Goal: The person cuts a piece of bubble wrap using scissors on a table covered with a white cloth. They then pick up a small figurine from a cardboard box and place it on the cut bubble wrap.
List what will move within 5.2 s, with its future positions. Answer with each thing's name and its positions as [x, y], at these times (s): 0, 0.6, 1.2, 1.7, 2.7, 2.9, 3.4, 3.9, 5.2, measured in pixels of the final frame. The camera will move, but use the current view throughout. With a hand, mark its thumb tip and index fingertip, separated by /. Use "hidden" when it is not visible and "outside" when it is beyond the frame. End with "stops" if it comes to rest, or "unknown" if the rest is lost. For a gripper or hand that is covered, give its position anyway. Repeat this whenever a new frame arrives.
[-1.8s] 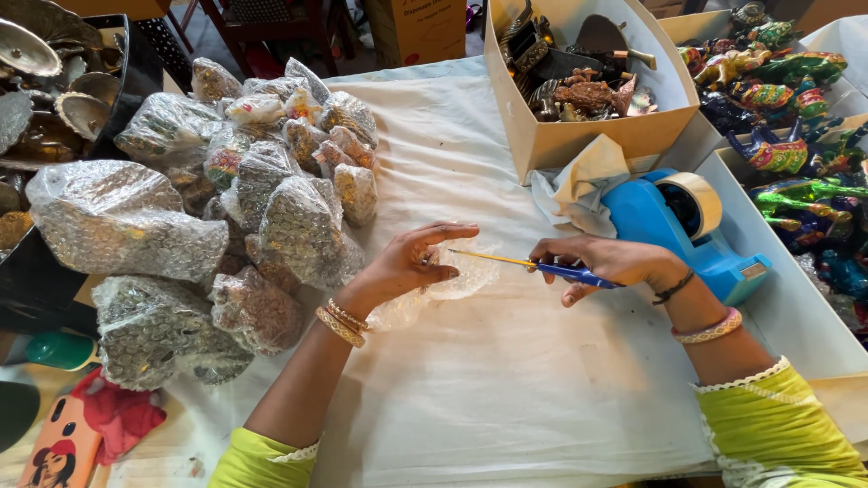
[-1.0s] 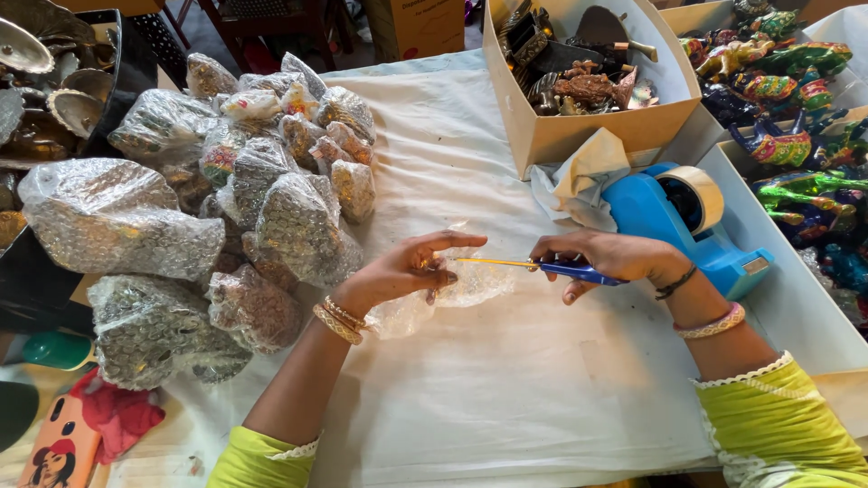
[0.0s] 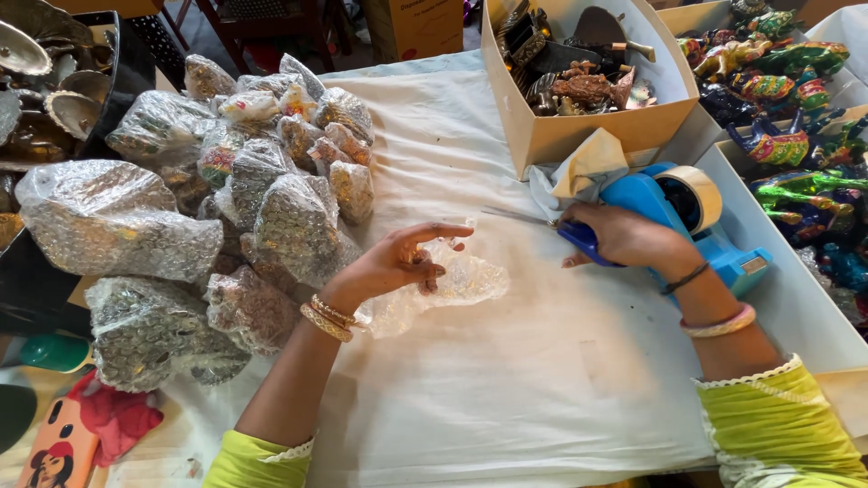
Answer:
blue-handled scissors: [563, 229] [568, 231] [568, 231] [568, 231] [562, 234] [559, 236] [571, 259] [596, 310] [541, 299]
clear bubble wrap sheet: [445, 282] [457, 294] [456, 255] [436, 252] [443, 254] [435, 254] [435, 253] [428, 253] [420, 254]
left hand: [445, 276]/[469, 231] [471, 300]/[497, 246] [411, 244]/[411, 233] [388, 177]/[372, 160] [469, 286]/[470, 248] [457, 285]/[460, 256] [473, 295]/[495, 269] [483, 298]/[496, 273] [490, 299]/[504, 275]
right hand: [567, 273]/[561, 228] [501, 281]/[489, 239] [522, 237]/[525, 235] [496, 267]/[506, 258] [569, 240]/[569, 220] [580, 251]/[576, 225] [596, 306]/[588, 250] [636, 327]/[607, 326] [561, 309]/[558, 311]

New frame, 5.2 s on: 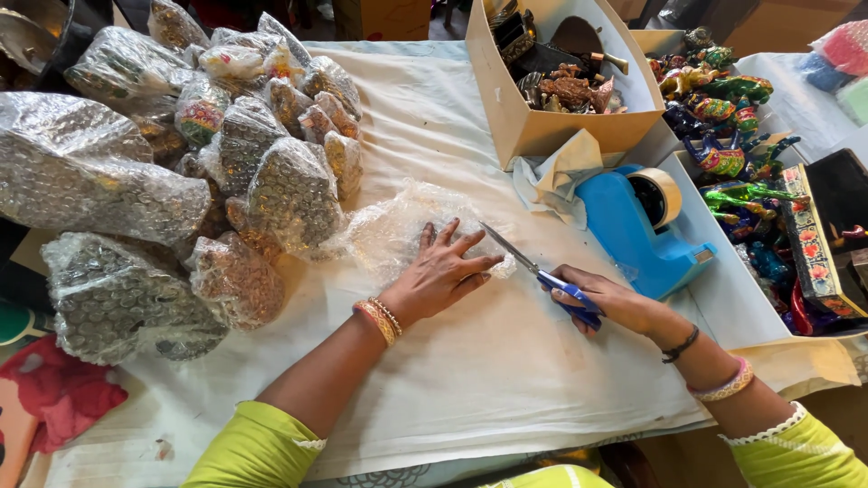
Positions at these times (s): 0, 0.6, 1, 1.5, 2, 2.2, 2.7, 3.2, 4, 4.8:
blue-handled scissors: [545, 278] [546, 277] [551, 274] [556, 275] [548, 269] [544, 267] [541, 265] [549, 273] [542, 264] [535, 255]
clear bubble wrap sheet: [420, 233] [424, 234] [426, 233] [426, 233] [428, 234] [429, 236] [430, 235] [430, 237] [431, 235] [439, 242]
left hand: [488, 279]/[500, 258] [489, 279]/[500, 259] [489, 279]/[501, 259] [487, 277]/[499, 258] [489, 286]/[500, 268] [492, 285]/[504, 268] [493, 285]/[506, 268] [493, 282]/[508, 264] [494, 285]/[507, 268] [501, 294]/[516, 276]
right hand: [556, 290]/[546, 294] [557, 293]/[554, 295] [563, 290]/[559, 292] [571, 294]/[569, 291] [557, 287]/[558, 288] [552, 281]/[555, 286] [547, 284]/[552, 284] [561, 289]/[559, 291] [549, 279]/[554, 284] [540, 272]/[547, 274]

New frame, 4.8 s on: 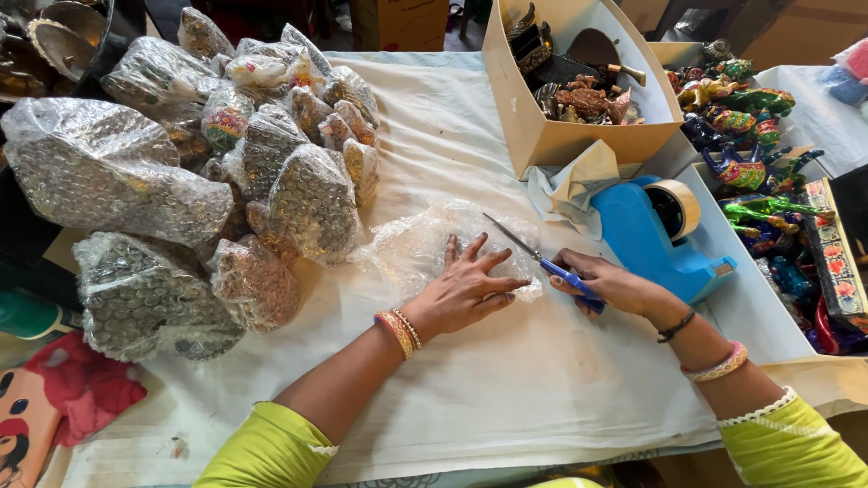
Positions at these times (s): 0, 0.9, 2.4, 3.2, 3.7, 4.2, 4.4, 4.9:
blue-handled scissors: [547, 264] [541, 258] [546, 228] [615, 256] stops
clear bubble wrap sheet: [450, 249] [453, 256] [451, 257] [451, 244] [455, 245] [458, 255] [479, 219] [468, 220]
left hand: [511, 303]/[527, 285] [518, 310]/[537, 294] [518, 314]/[534, 298] [439, 238]/[461, 206] [501, 236]/[501, 192] [421, 183]/[438, 173] [410, 178]/[425, 213] [443, 196]/[438, 190]
right hand: [551, 281]/[558, 284] [546, 275]/[554, 275] [539, 247]/[547, 246] [526, 233]/[521, 200] [510, 224]/[514, 208] [502, 237]/[501, 213] [541, 201]/[540, 184] [504, 231]/[503, 224]

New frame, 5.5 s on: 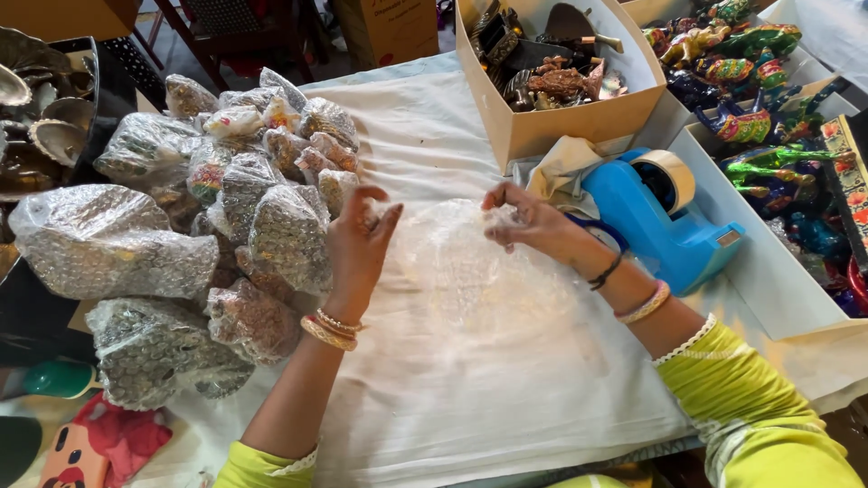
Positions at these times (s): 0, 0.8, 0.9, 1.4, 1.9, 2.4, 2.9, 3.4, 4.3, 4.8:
clear bubble wrap sheet: [464, 260] [496, 285] [497, 285] [498, 282] [498, 278] [499, 282] [499, 282] [499, 283] [480, 308] [481, 309]
left hand: [404, 207]/[390, 205] [483, 294]/[504, 285] [484, 295]/[505, 284] [478, 304]/[503, 287] [480, 306]/[502, 288] [482, 306]/[502, 288] [480, 309]/[503, 289] [480, 310]/[500, 291] [485, 295]/[490, 242] [484, 298]/[503, 276]
right hand: [488, 236]/[487, 210] [506, 205]/[513, 187] [498, 237]/[497, 203] [519, 189]/[521, 188] [526, 185]/[529, 171] [518, 206]/[525, 190] [518, 199]/[520, 187] [512, 205]/[519, 188] [504, 224]/[500, 205] [515, 215]/[496, 213]

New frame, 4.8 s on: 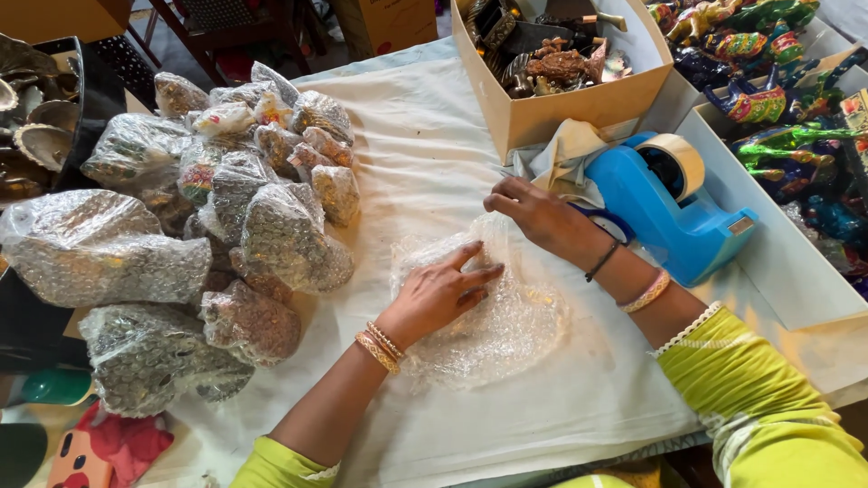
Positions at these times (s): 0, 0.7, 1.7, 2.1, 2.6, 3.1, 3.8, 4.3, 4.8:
clear bubble wrap sheet: [480, 305] [478, 306] [487, 310] [487, 306] [488, 295] [496, 276] [491, 281] [499, 270] [497, 257]
left hand: [482, 294]/[502, 271] [480, 294]/[503, 275] [424, 230]/[436, 245] [392, 208]/[392, 206] [411, 228]/[396, 235] [403, 228]/[392, 230] [403, 224]/[395, 220] [405, 263]/[396, 269] [384, 272]/[376, 278]
right hand: [512, 208]/[492, 207] [576, 132]/[573, 123] [462, 249]/[473, 222] [489, 230]/[491, 201] [501, 213]/[504, 206] [508, 190]/[513, 183] [462, 256]/[456, 229] [459, 264]/[446, 222] [460, 286]/[433, 252]

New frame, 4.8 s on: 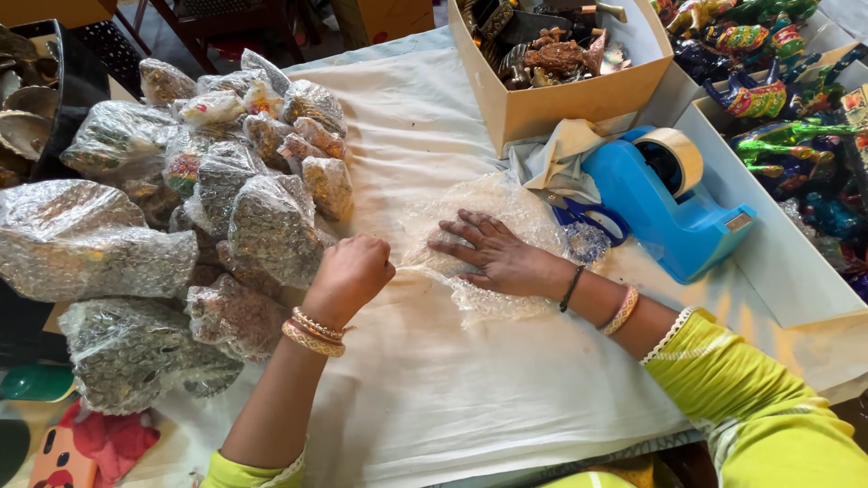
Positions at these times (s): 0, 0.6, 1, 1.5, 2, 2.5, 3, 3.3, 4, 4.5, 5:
small scrap of clear tape: hidden hidden [405, 282] [412, 266] [447, 235] [439, 248] [450, 231] [439, 239] [449, 242] [437, 239] hidden
left hand: [382, 263]/[374, 270] [401, 261]/[394, 263] [392, 288]/[386, 288] [414, 276]/[403, 274] [443, 236]/[444, 244] [412, 218]/[450, 211] [451, 242]/[443, 228] [433, 231]/[436, 224] [448, 242]/[445, 238] [436, 240]/[430, 220] [448, 302]/[460, 294]
right hand: [458, 278]/[431, 243] [457, 278]/[432, 242] [455, 279]/[433, 243] [456, 279]/[432, 240] [462, 236]/[460, 230] [443, 267]/[444, 245] [458, 241]/[463, 213] [467, 240]/[468, 213] [453, 246]/[454, 225] [454, 259]/[431, 233] [470, 269]/[460, 281]

